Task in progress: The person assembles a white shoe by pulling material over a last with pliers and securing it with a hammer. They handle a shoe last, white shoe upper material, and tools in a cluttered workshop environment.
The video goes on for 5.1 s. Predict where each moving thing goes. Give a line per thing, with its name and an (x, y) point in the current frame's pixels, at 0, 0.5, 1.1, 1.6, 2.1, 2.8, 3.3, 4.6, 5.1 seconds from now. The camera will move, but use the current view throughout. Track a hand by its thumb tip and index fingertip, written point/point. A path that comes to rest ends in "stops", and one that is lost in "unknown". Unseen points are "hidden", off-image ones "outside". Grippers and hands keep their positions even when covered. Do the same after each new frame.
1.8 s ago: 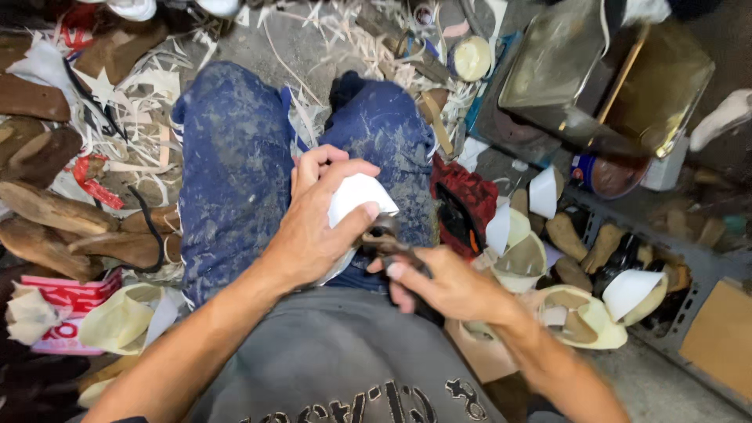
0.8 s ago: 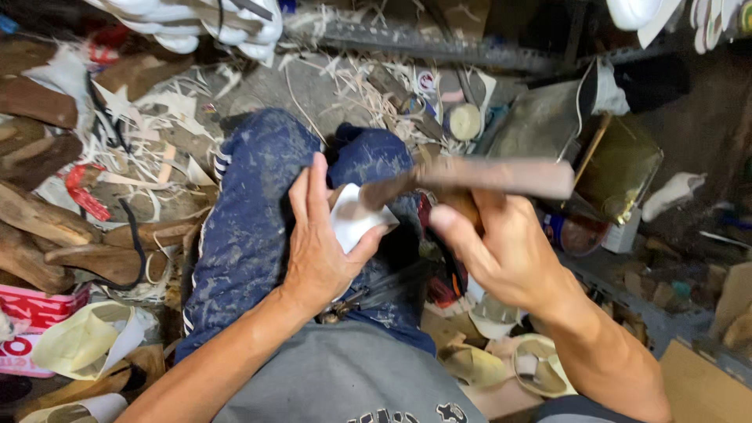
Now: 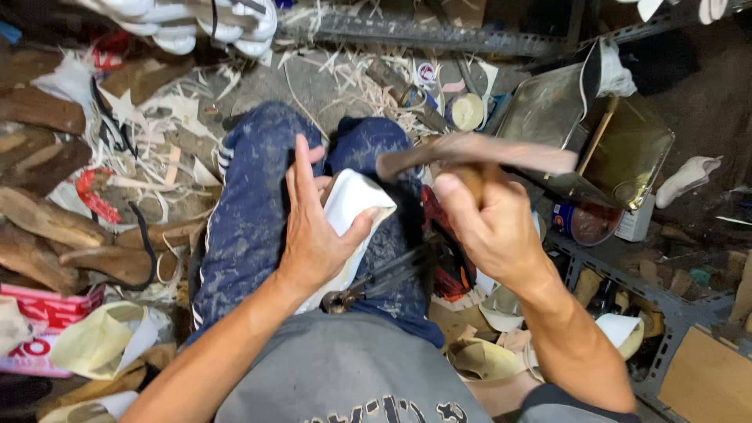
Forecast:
white shoe on wooden last: (350, 226) (343, 233) (339, 240) (336, 238) (362, 218) (348, 250) (342, 255) (344, 247) (356, 232)
cobbler's hammer with wooden handle: (472, 167) (405, 246) (404, 238) (411, 230) (540, 248) (486, 311) (498, 306) (532, 236) (569, 113)
left hand: (374, 211)/(298, 141) (369, 210)/(359, 154) (366, 205)/(360, 157) (365, 209)/(356, 150) (399, 225)/(395, 163) (355, 224)/(357, 180) (350, 228)/(355, 188) (355, 250)/(357, 193) (380, 256)/(350, 177)
right hand: (446, 182)/(455, 198) (385, 235)/(399, 226) (389, 238)/(398, 220) (393, 222)/(399, 195) (513, 234)/(484, 264) (458, 265)/(432, 240) (472, 284)/(473, 255) (511, 233)/(495, 261) (526, 116)/(522, 144)

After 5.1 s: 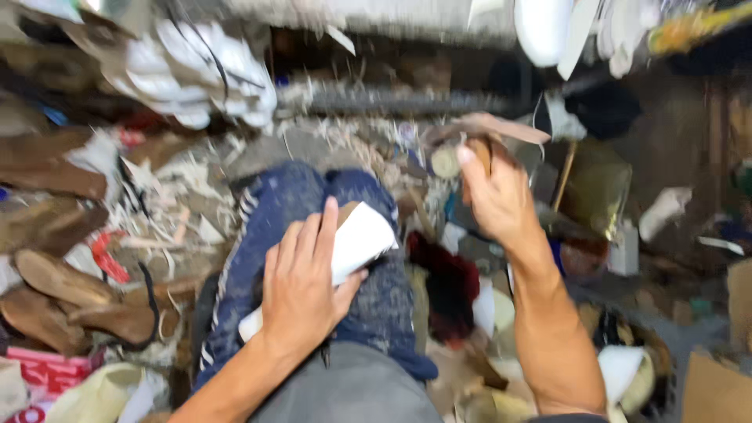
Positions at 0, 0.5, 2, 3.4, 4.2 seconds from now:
white shoe on wooden last: (338, 253) (242, 298) (282, 257) (265, 257) (280, 281)
metal pincer pliers: hidden hidden (449, 293) (340, 317) (345, 335)
cobbler's hammer with wooden handle: (484, 141) outside (394, 38) stops
left hand: (361, 276)/(330, 205) (288, 331)/(130, 252) (261, 232)/(254, 185) (220, 210)/(228, 162) (229, 216)/(290, 206)
right hand: (464, 150)/(467, 173) (384, 54)/outside (435, 305)/(471, 258) (341, 339)/(344, 319) (359, 365)/(354, 323)

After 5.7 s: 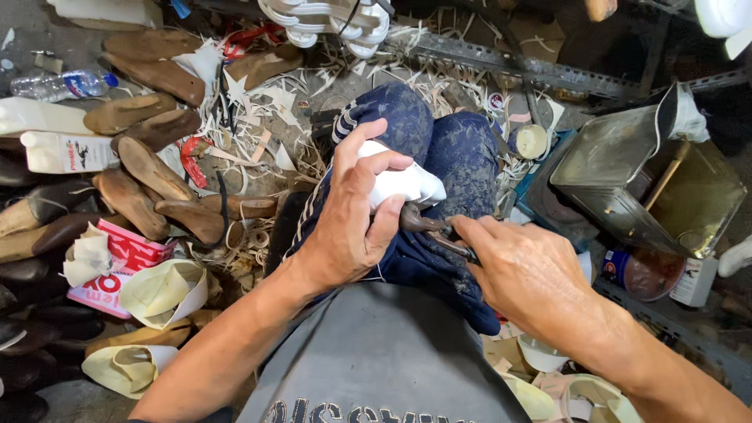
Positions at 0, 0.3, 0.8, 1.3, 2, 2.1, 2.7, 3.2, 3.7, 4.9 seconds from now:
white shoe on wooden last: (397, 180) (406, 179) (397, 172) (406, 180) (404, 183) (406, 184) (404, 187) (406, 168) (417, 178) (402, 193)
metal pincer pliers: (437, 231) (441, 229) (435, 240) (436, 231) (429, 237) (429, 238) (409, 248) (404, 228) (435, 243) (402, 264)
left hand: (397, 197)/(404, 161) (400, 202)/(408, 164) (398, 195)/(402, 165) (400, 202)/(406, 171) (397, 208)/(402, 175) (397, 211)/(402, 178) (389, 206)/(389, 178) (374, 184)/(367, 156) (399, 205)/(394, 168) (395, 225)/(390, 183)
right hand: (480, 262)/(460, 223) (504, 254)/(463, 213) (467, 274)/(458, 234) (482, 254)/(465, 223) (469, 262)/(440, 218) (463, 257)/(448, 228) (426, 270)/(416, 230) (415, 247)/(384, 230) (473, 251)/(474, 240) (420, 291)/(419, 258)

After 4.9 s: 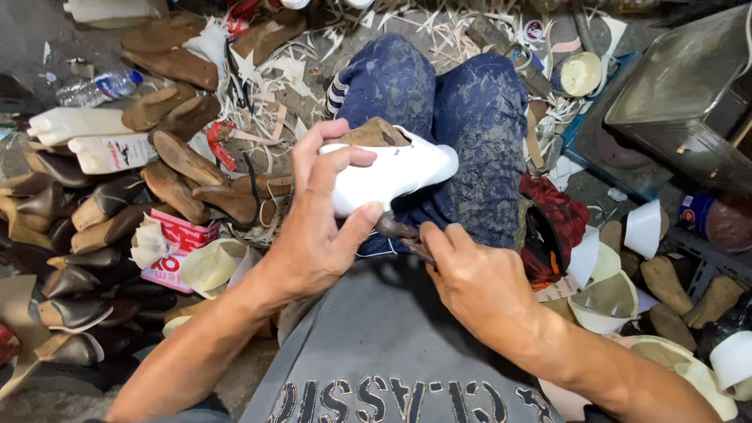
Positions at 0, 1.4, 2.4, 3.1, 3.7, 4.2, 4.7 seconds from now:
white shoe on wooden last: (382, 168) (381, 157) (381, 150) (454, 123) (447, 116) (430, 108) (419, 108)
metal pincer pliers: (411, 239) (402, 231) (386, 232) (493, 239) stops
cobbler's hammer with wooden handle: hidden hidden hidden outside outside (472, 115) (463, 122)
left hand: (376, 206)/(368, 158) (360, 193)/(349, 150) (345, 185)/(326, 142) (406, 120)/(398, 88) (377, 109)/(414, 81) (338, 93)/(405, 80) (334, 89)/(405, 77)
right hand: (431, 266)/(427, 231) (403, 246)/(406, 254) (386, 247)/(401, 267) outside outside/(546, 77) (444, 109)/(448, 122) (430, 120)/(426, 84)

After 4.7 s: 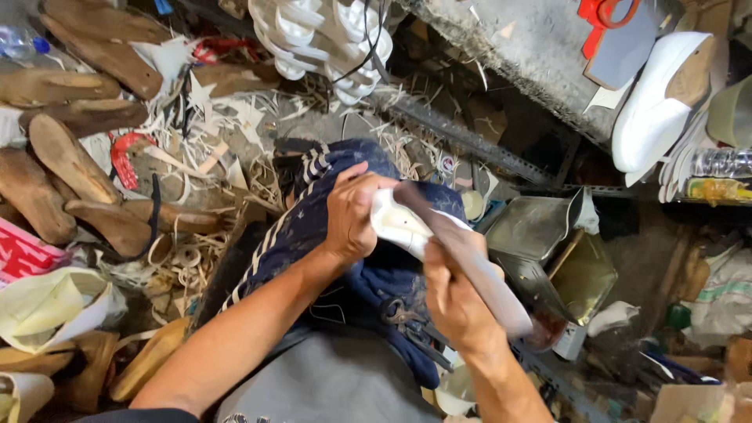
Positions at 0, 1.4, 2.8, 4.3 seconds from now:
white shoe on wooden last: (417, 226) (424, 252) (395, 252) (378, 256)
cobbler's hammer with wooden handle: (458, 253) (564, 316) (500, 286) (489, 294)
left hand: (363, 193)/(401, 193) (453, 273)/(448, 230) (424, 273)/(426, 233) (364, 275)/(371, 231)
right hand: (437, 244)/(432, 213) (531, 317)/(515, 314) (462, 284)/(473, 289) (452, 295)/(449, 277)

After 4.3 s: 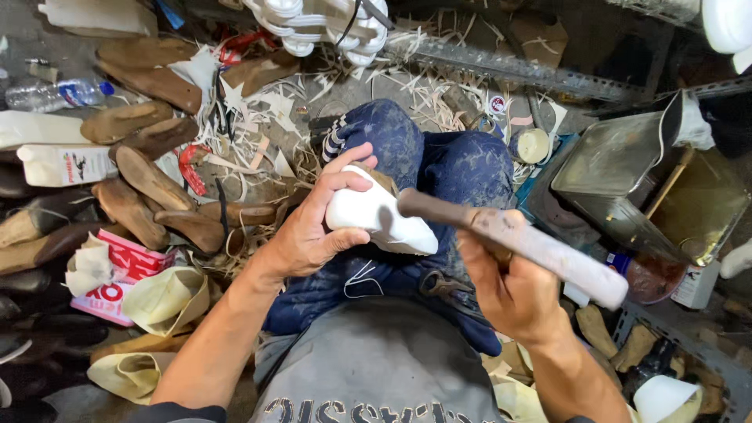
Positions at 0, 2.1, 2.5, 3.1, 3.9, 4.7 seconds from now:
white shoe on wooden last: (378, 214) (428, 204) (435, 204) (440, 197) (450, 195) (464, 216)
metal pincer pliers: (456, 294) (456, 294) (456, 294) (456, 294) (505, 308) (496, 328)
cobbler's hammer with wooden handle: (499, 235) (611, 249) (430, 258) (512, 171) (654, 19) hidden
left hand: (365, 235)/(367, 188) (375, 226)/(380, 177) (397, 234)/(386, 169) (404, 237)/(422, 172) (416, 189)/(420, 164) (438, 232)/(440, 197)
right hand: (469, 243)/(467, 224) (594, 260)/(582, 231) (419, 251)/(420, 235) unknown

